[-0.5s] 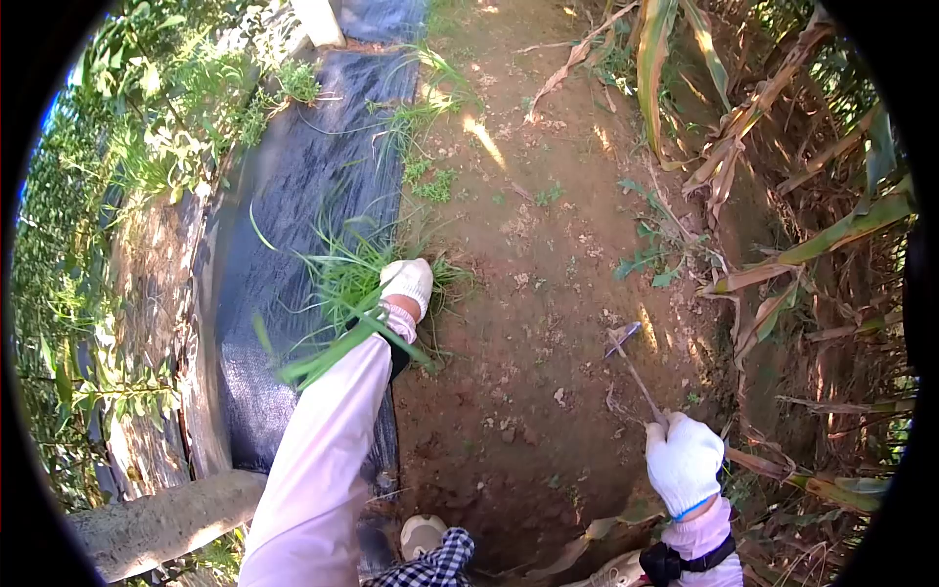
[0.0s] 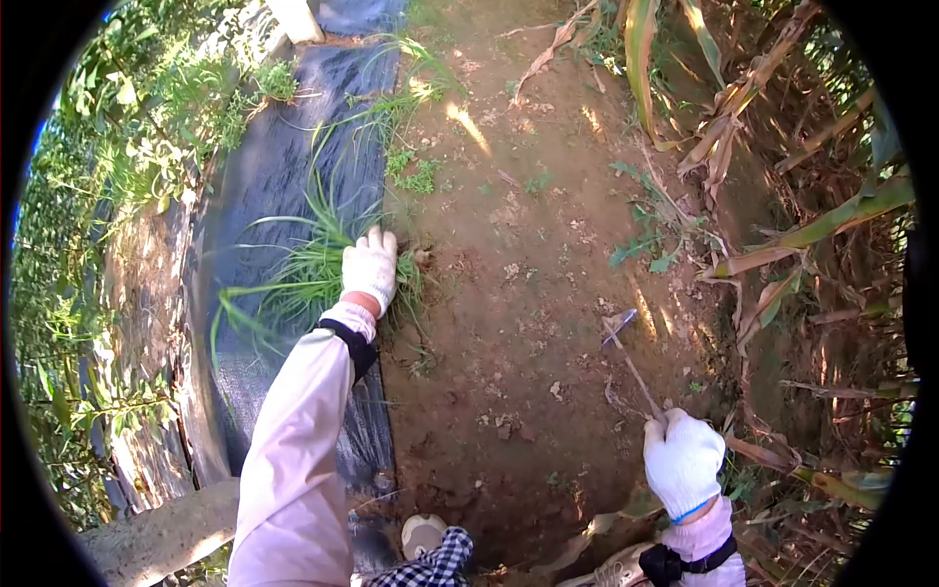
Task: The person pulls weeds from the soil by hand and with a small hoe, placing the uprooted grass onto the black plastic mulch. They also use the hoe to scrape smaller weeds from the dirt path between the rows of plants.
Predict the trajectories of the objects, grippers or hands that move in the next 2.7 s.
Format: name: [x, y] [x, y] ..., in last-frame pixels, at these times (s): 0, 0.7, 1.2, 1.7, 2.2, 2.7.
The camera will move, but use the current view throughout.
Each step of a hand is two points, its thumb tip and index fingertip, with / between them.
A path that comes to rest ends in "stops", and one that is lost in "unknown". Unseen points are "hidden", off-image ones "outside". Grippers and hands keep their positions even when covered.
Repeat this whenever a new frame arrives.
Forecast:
clump of green grass: [335, 273] [439, 325] [465, 356] [247, 250] [214, 293] [214, 293]
small hand hoe: [635, 373] [526, 402] [538, 416] [520, 400] [565, 381] [591, 400]
left hand: [386, 256]/[382, 250] [468, 324]/[441, 297] [477, 372]/[466, 326] [210, 297]/[191, 245] [373, 346]/[371, 318] [378, 268]/[380, 265]
right hand: [659, 424]/[669, 430] [552, 442]/[566, 444] [548, 443]/[565, 442] [550, 439]/[567, 443] [600, 430]/[612, 426] [621, 452]/[630, 453]

